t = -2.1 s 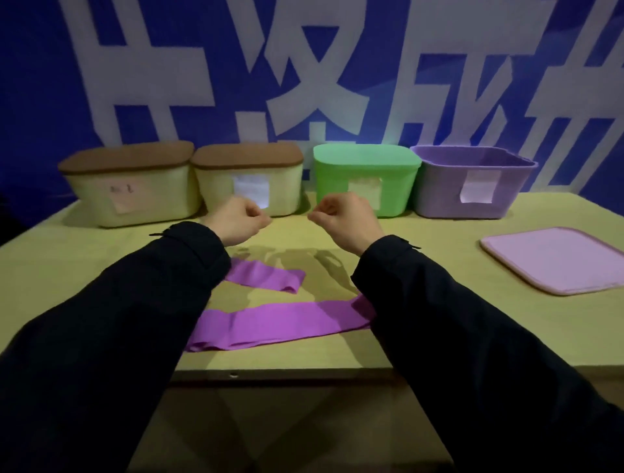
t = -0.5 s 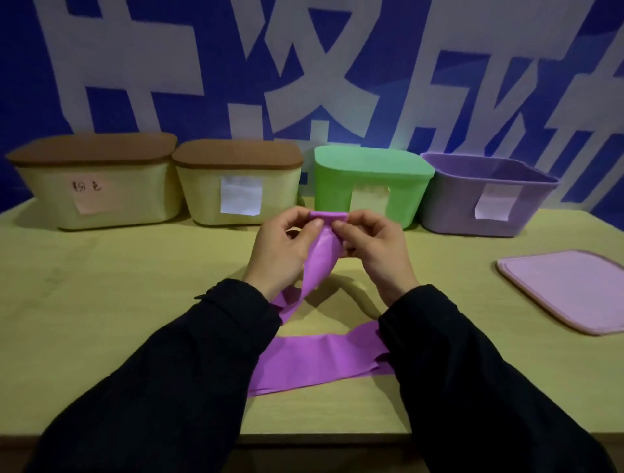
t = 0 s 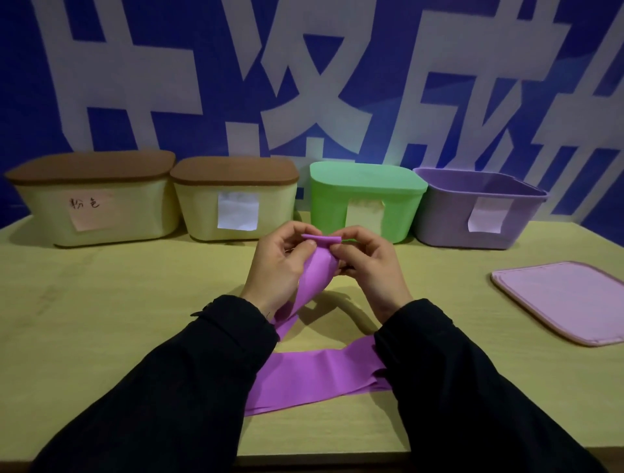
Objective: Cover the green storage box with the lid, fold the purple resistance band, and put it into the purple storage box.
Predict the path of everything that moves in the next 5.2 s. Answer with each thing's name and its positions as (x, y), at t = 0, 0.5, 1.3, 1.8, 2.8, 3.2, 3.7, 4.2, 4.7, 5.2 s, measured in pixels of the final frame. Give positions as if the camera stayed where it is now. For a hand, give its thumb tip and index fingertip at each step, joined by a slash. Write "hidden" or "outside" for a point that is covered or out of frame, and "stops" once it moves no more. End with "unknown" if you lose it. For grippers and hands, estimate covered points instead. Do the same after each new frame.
purple resistance band: (309, 283) (308, 275) (308, 271) (305, 276) (299, 279) (298, 273) (296, 268) (299, 274) (312, 267) (345, 263)
left hand: (311, 241)/(321, 236) (318, 237)/(317, 225) (312, 238)/(317, 228) (318, 236)/(315, 223) (312, 238)/(315, 232) (311, 238)/(313, 227) (312, 230)/(314, 216) (310, 233)/(310, 216) (310, 207)/(323, 215) (330, 246)/(328, 236)
right hand: (334, 249)/(329, 242) (328, 233)/(323, 230) (327, 241)/(318, 232) (327, 236)/(323, 230) (322, 241)/(324, 227) (322, 238)/(323, 225) (329, 228)/(324, 214) (323, 233)/(323, 221) (319, 234)/(317, 221) (327, 236)/(324, 230)

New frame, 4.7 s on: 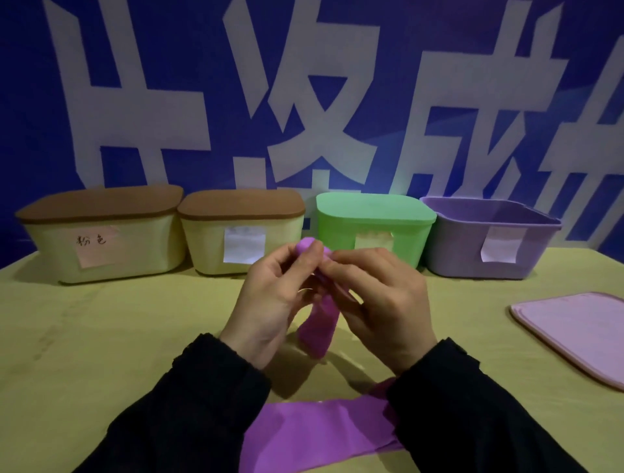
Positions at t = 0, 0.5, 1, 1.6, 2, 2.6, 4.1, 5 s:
purple resistance band: (322, 310) (356, 305) (347, 295) (347, 294) (343, 295) (336, 291) (341, 297) (338, 279)
left hand: (319, 247)/(332, 254) (340, 286)/(337, 276) (331, 276)/(325, 264) (328, 272)/(330, 243) (326, 272)/(320, 247) (325, 266)/(321, 252) (324, 273)/(322, 256) (296, 253)/(304, 241)
right hand: (329, 275)/(326, 261) (337, 276)/(334, 270) (346, 275)/(346, 272) (339, 274)/(345, 268) (338, 278)/(345, 273) (341, 288)/(349, 288) (340, 302)/(350, 295) (358, 280)/(356, 280)

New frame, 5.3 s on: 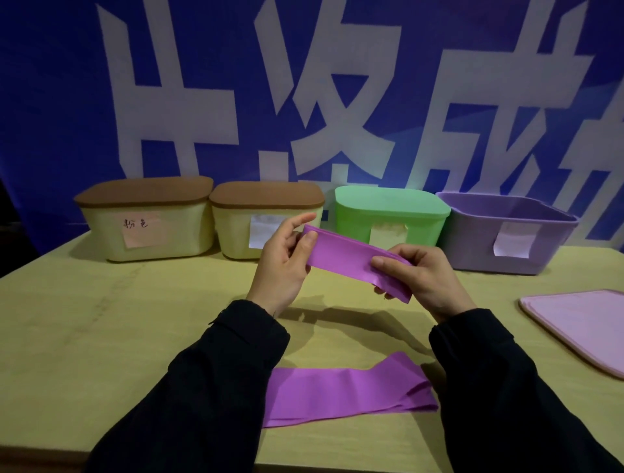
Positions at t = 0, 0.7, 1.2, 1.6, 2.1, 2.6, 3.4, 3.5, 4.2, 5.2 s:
left hand: (312, 231)/(318, 217) (300, 228)/(314, 220) (318, 235)/(322, 224) (323, 244)/(326, 227) (327, 249)/(327, 232) (333, 250)/(326, 235) (325, 249)/(331, 233) (324, 248)/(333, 234) (340, 256)/(340, 242) (343, 260)/(341, 242)
right hand: (374, 261)/(375, 267) (382, 253)/(381, 253) (390, 248)/(386, 246) (389, 247)/(384, 247) (381, 252)/(378, 249) (375, 255)/(371, 252) (375, 255)/(368, 256) (371, 257)/(366, 260) (362, 262)/(363, 266) (359, 268)/(360, 266)

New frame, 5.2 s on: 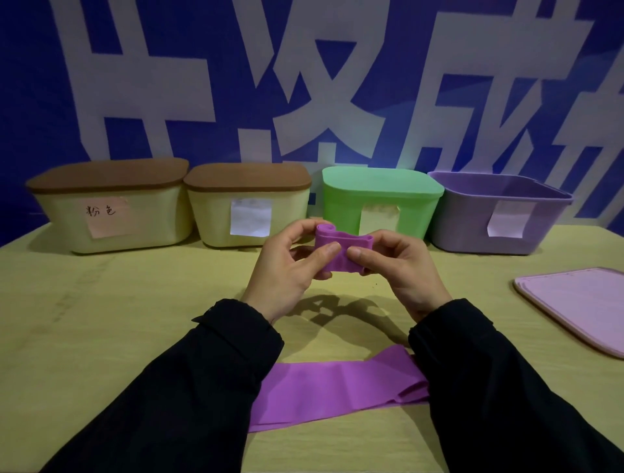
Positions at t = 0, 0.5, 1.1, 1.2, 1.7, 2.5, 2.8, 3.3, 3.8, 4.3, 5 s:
purple resistance band: (341, 251) (342, 252) (338, 254) (336, 253) (339, 249) (337, 255) (344, 246) (369, 233) (444, 213) (497, 173) hidden
left hand: (333, 245)/(331, 225) (337, 243)/(331, 222) (329, 238)/(338, 229) (340, 247)/(337, 229) (336, 239)/(334, 216) (340, 250)/(339, 239) (330, 253)/(341, 240) (361, 233)/(361, 224) (442, 209)/(435, 201) (484, 179)/(484, 178) (466, 187)/(461, 197)
right hand: (350, 253)/(352, 251) (352, 248)/(349, 249) (345, 256)/(341, 250) (345, 256)/(339, 251) (347, 250)/(349, 244) (341, 261)/(353, 249) (342, 255)/(355, 251) (367, 250)/(379, 244) (450, 218)/(453, 214) (496, 178)/(511, 177) (478, 186)/(478, 193)

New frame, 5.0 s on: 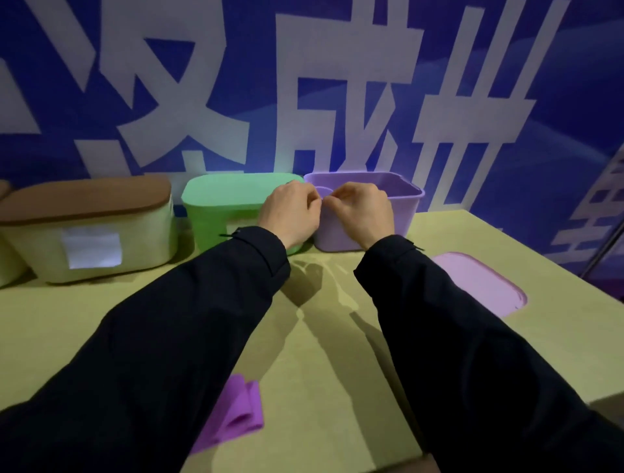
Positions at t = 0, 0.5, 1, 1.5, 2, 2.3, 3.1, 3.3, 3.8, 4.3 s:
purple resistance band: (226, 413) (226, 413) (111, 416) (130, 351) (202, 302) (183, 295) (185, 324) (191, 326) stops
left hand: (315, 196)/(315, 206) (179, 286)/(184, 297) (13, 352)/(28, 358) outside/(17, 303) (90, 212)/(121, 188) (95, 205)/(113, 194) (140, 274)/(148, 275) (143, 275)/(147, 270) (145, 287)/(147, 283) (148, 279)/(144, 264)
right hand: (326, 195)/(331, 201) (192, 309)/(195, 312) outside (10, 350)/(33, 347) (95, 188)/(111, 194) (119, 203)/(127, 188) (154, 283)/(151, 273) (161, 277)/(155, 278) (162, 286)/(151, 280) (160, 280)/(158, 274)

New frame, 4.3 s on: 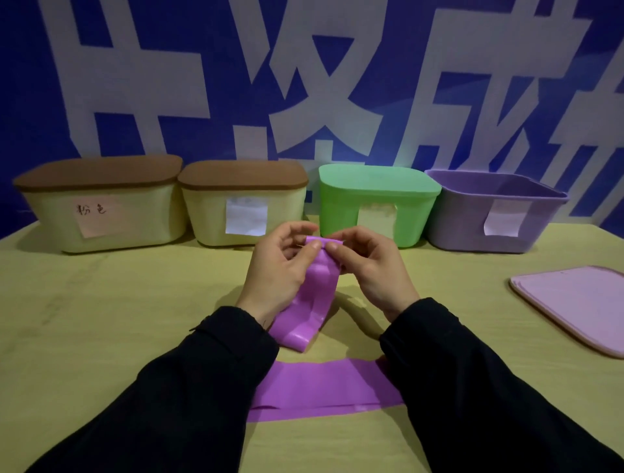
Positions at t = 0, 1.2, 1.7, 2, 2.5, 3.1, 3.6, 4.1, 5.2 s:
purple resistance band: (312, 300) (316, 305) (318, 299) (310, 298) (305, 292) (355, 279) (345, 274) (350, 261) (336, 264)
left hand: (318, 245)/(318, 230) (320, 250)/(320, 241) (320, 248)/(317, 233) (317, 244)/(316, 233) (310, 223)/(315, 228) (323, 242)/(331, 234) (319, 240)/(323, 220) (319, 241)/(322, 228) (314, 243)/(315, 230)
right hand: (327, 247)/(327, 241) (331, 247)/(330, 246) (330, 248)/(331, 242) (328, 249)/(331, 235) (313, 254)/(315, 241) (335, 246)/(346, 246) (333, 250)/(334, 250) (341, 252)/(353, 253) (340, 255)/(351, 263)

